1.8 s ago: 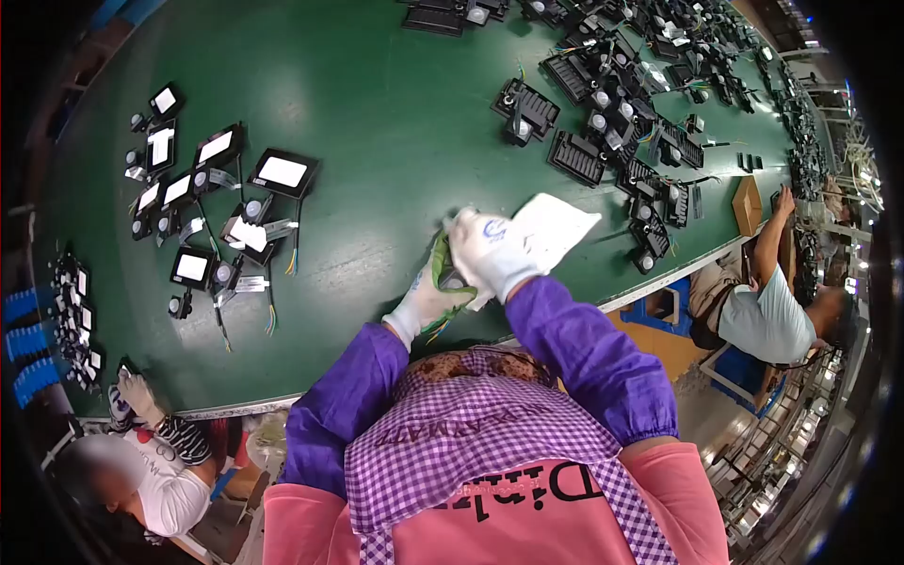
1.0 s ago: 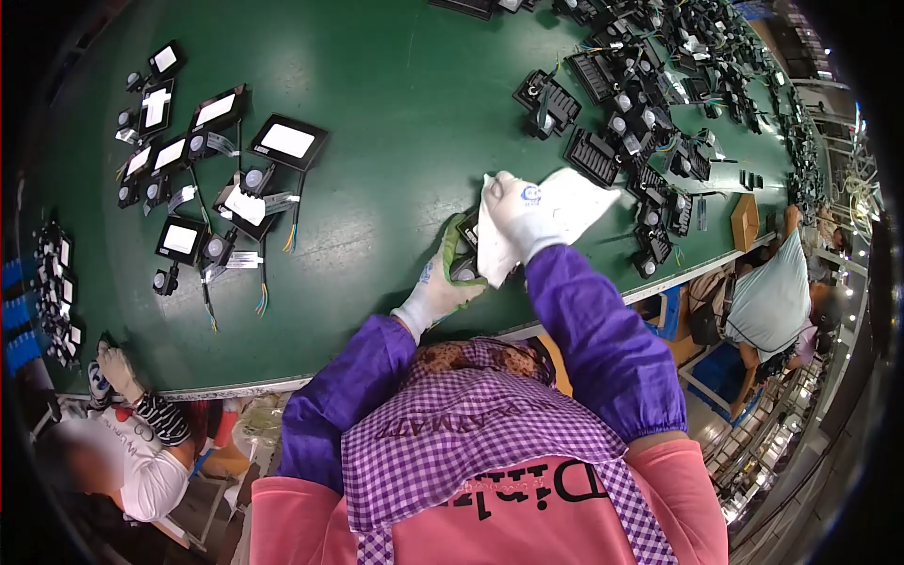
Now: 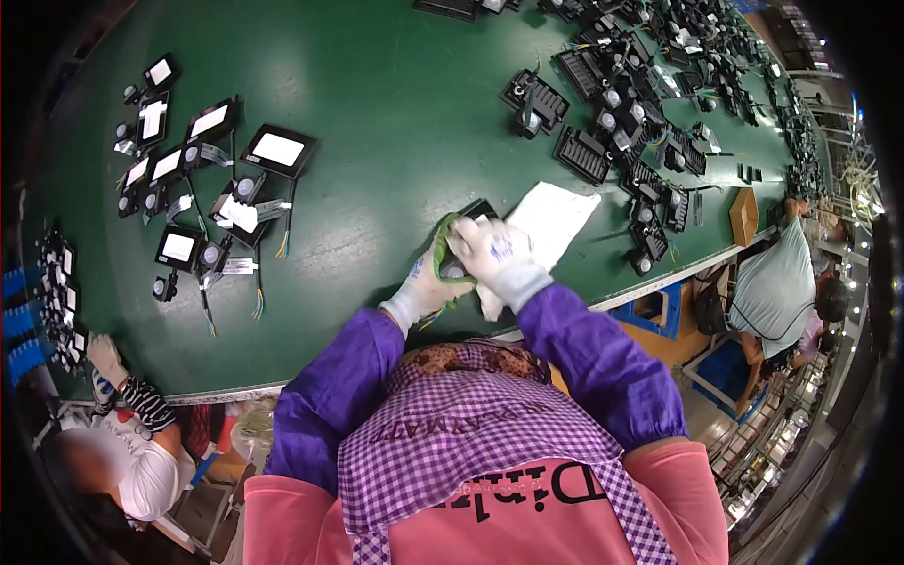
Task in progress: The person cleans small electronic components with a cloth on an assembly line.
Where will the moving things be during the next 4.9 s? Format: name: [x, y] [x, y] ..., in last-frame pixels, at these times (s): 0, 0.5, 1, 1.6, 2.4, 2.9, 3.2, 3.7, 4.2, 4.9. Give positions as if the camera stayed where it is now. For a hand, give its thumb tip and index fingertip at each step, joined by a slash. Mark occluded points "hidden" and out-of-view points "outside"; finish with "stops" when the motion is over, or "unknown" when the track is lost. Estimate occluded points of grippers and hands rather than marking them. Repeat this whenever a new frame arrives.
white cleaning cloth: [544, 230] [579, 247] [575, 253] [582, 250] [580, 228] [594, 258] [596, 262] [599, 265] [573, 244] [574, 241]
black sensor floodlight: [473, 226] [487, 240] [325, 125] [252, 143] stops
black sensor floodlight: [535, 100] [535, 100] [535, 100] [537, 101] [475, 210] [495, 202] [459, 200] [473, 221] stops
left hand: [470, 284]/[460, 236] [474, 286]/[456, 222] [318, 156]/[291, 138] [543, 143]/[549, 108] [460, 303]/[475, 268] [524, 243]/[517, 214] [439, 207]/[414, 193] [471, 261]/[459, 224] [476, 268]/[450, 221] [482, 276]/[464, 219]
right hand: [456, 237]/[463, 234] [516, 209]/[524, 209] [514, 218]/[522, 221] [512, 222]/[519, 217] [510, 187]/[518, 190] [581, 223]/[589, 230] [559, 230]/[570, 230] [559, 228]/[569, 229] [517, 212]/[520, 220] [511, 215]/[514, 221]

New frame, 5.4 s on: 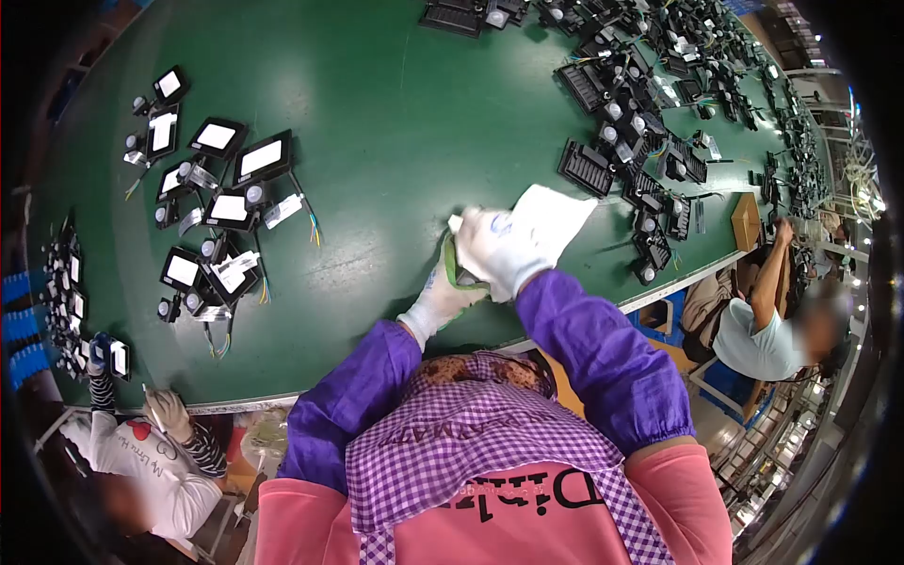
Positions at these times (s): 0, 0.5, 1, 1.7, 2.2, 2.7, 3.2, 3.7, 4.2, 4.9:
white cleaning cloth: [541, 227] [534, 222] [560, 249] [552, 221] [583, 264] [599, 270] stops
black sensor floodlight: [465, 264] [469, 227] [495, 246] [468, 246] [487, 243] [473, 241] [475, 243] [465, 235] stops
small metal scraper knife: hidden hidden hidden hidden hidden [514, 248] [512, 241] [511, 236] [515, 242] [488, 216]
left hand: [490, 292]/[464, 226] [491, 291]/[466, 231] [492, 288]/[462, 230] [490, 292]/[466, 237] [484, 286]/[455, 237] [489, 290]/[436, 240] [493, 294]/[440, 244] [467, 280]/[446, 239] [468, 284]/[436, 228] [467, 280]/[446, 231]
right hand: [471, 247]/[482, 228] [478, 264]/[477, 225] [511, 289]/[510, 280] [467, 236]/[483, 194] [542, 247]/[552, 255] [512, 269]/[525, 246] [507, 256]/[514, 242] [514, 258]/[513, 243] [518, 261]/[520, 246] [489, 236]/[486, 219]

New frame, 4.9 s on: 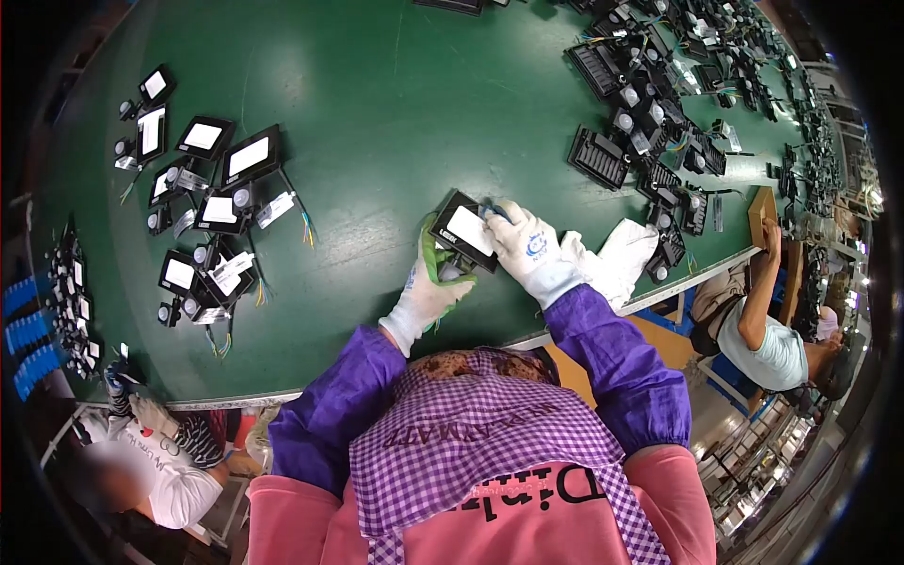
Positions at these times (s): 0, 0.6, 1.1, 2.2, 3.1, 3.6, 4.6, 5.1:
white cleaning cloth: [612, 264] [612, 264] [612, 264] [612, 264] [612, 264] [583, 281] [565, 248] [570, 233]
small metal scraper knife: [490, 212] [467, 193] [512, 203] hidden [522, 243] [599, 248] hidden hidden
left hand: [468, 280]/[446, 227] [470, 286]/[441, 225] [494, 285]/[441, 230] [515, 274]/[472, 229] [495, 281]/[453, 237] [491, 282]/[455, 237] [477, 275]/[459, 243] [492, 275]/[470, 239]
right hand: [492, 234]/[488, 215] [467, 216]/[466, 199] [504, 204]/[511, 205] [472, 227]/[477, 220] [525, 234]/[520, 253] [585, 247]/[594, 237] [507, 233]/[509, 218] [509, 211]/[518, 208]

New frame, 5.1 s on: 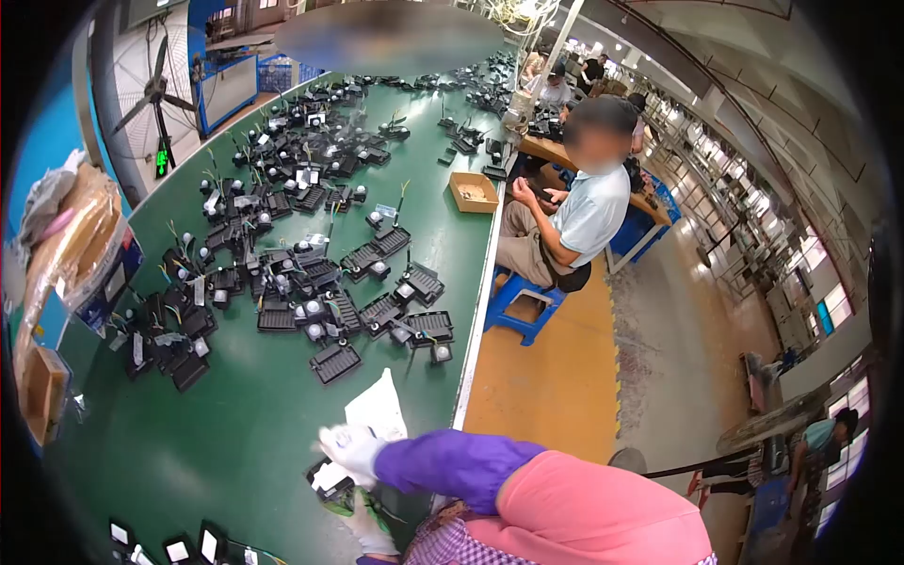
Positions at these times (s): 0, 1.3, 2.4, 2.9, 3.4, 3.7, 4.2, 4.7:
white cleaning cloth: [373, 414] [364, 422] [422, 440] [356, 437] [431, 411] [432, 414] [421, 407] [395, 408]
black sensor floodlight: [331, 477] [317, 492] [327, 482] [299, 519] [267, 556] stops
black sensor floodlight: [336, 362] [336, 362] [336, 362] [336, 362] [336, 362] [350, 372] [362, 380] [338, 447]
small metal scraper knife: hidden hidden [355, 466] [320, 479] [391, 428] [390, 432] [408, 376] hidden
left hand: [355, 489]/[331, 485] [349, 509]/[315, 491] [343, 507]/[314, 487] [310, 544]/[278, 526] [314, 350]/[299, 331] [316, 364]/[313, 344] [390, 433]/[376, 408] [374, 485]/[361, 469]
right hand: [324, 454]/[329, 444] [304, 477]/[301, 468] [357, 467]/[354, 459] [323, 480]/[318, 473] [387, 435]/[388, 423] [389, 437]/[387, 422] [394, 376]/[397, 380] [333, 420]/[344, 416]

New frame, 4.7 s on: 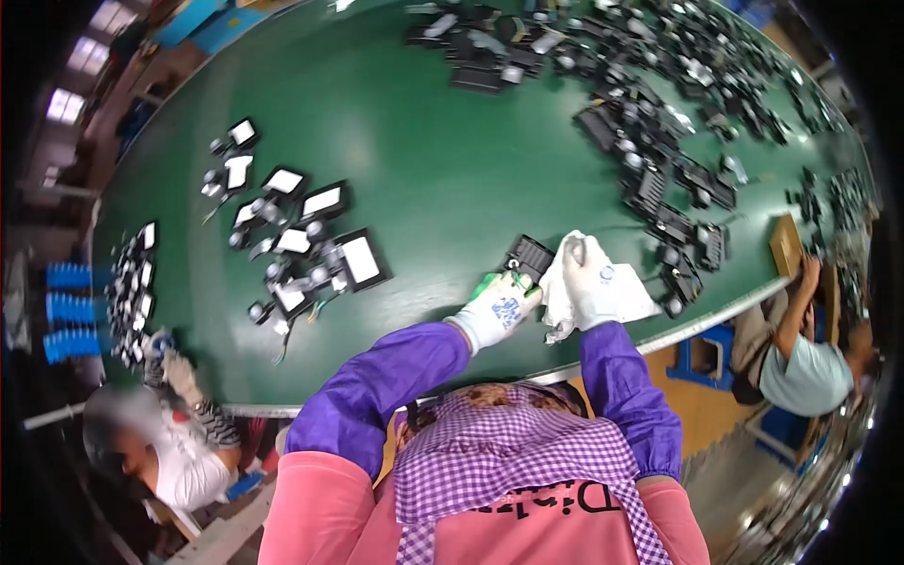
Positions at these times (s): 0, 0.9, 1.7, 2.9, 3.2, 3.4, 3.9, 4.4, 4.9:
white cleaning cloth: [600, 292] [608, 302] [615, 295] [549, 263] [567, 282] [560, 283] [599, 331] stops
black sensor floodlight: [530, 260] [539, 281] [505, 281] [491, 292] [522, 276] [498, 302] [524, 286] [507, 287] [513, 287]
small metal scraper knife: hidden hidden hidden [474, 244] [504, 303] [479, 244] [552, 295] hidden hidden
left hand: [521, 317]/[531, 296] [537, 331]/[542, 300] [484, 315]/[476, 283] [496, 311]/[488, 290] [498, 319]/[493, 295] [502, 323]/[497, 301] [502, 315]/[501, 296] [497, 299]/[498, 302] [504, 290]/[499, 305]
right hand: [570, 242]/[577, 249] [591, 274]/[601, 265] [577, 267]/[578, 259] [483, 240]/[490, 242] [503, 297]/[508, 289] [481, 247]/[491, 242] [547, 297]/[553, 293] [536, 290]/[543, 292] [545, 283]/[551, 290]

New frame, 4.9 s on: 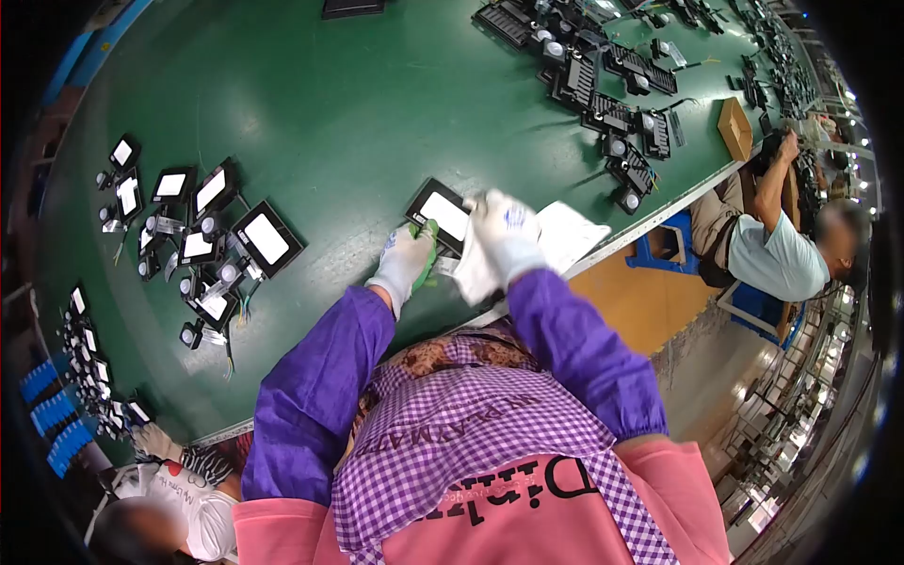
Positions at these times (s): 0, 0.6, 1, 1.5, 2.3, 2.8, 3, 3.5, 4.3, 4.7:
white cleaning cloth: [548, 243] [547, 239] [525, 197] [517, 192] [527, 183] [526, 189] [548, 226] [570, 260] [584, 268] [570, 285]
black sensor floodlight: [444, 215] [440, 216] [416, 212] [415, 218] [425, 209] [438, 230] [444, 208] [290, 203] [237, 245] [237, 245]
black sensor floodlight: [633, 171] [633, 171] [633, 171] [633, 171] [633, 171] [633, 171] [633, 171] [633, 171] [634, 170] [546, 194]
small metal scraper knife: hidden hidden [417, 180] [407, 170] [428, 167] [415, 163] [450, 182] [529, 231] hidden hidden
left hand: [432, 223]/[431, 240] [428, 224]/[426, 235] [429, 232]/[421, 239] [424, 234]/[416, 238] [431, 231]/[420, 237] [429, 232]/[415, 235] [433, 228]/[421, 234] [268, 211]/[273, 223] [636, 235]/[650, 207] [526, 239]/[537, 223]
right hand: [478, 203]/[486, 209] [484, 232]/[486, 219] [420, 181]/[428, 176] [417, 175]/[423, 170] [430, 177]/[439, 173] [424, 168]/[435, 162] [462, 223]/[466, 209] [522, 228]/[526, 231] [519, 276]/[518, 273] [572, 258]/[576, 264]

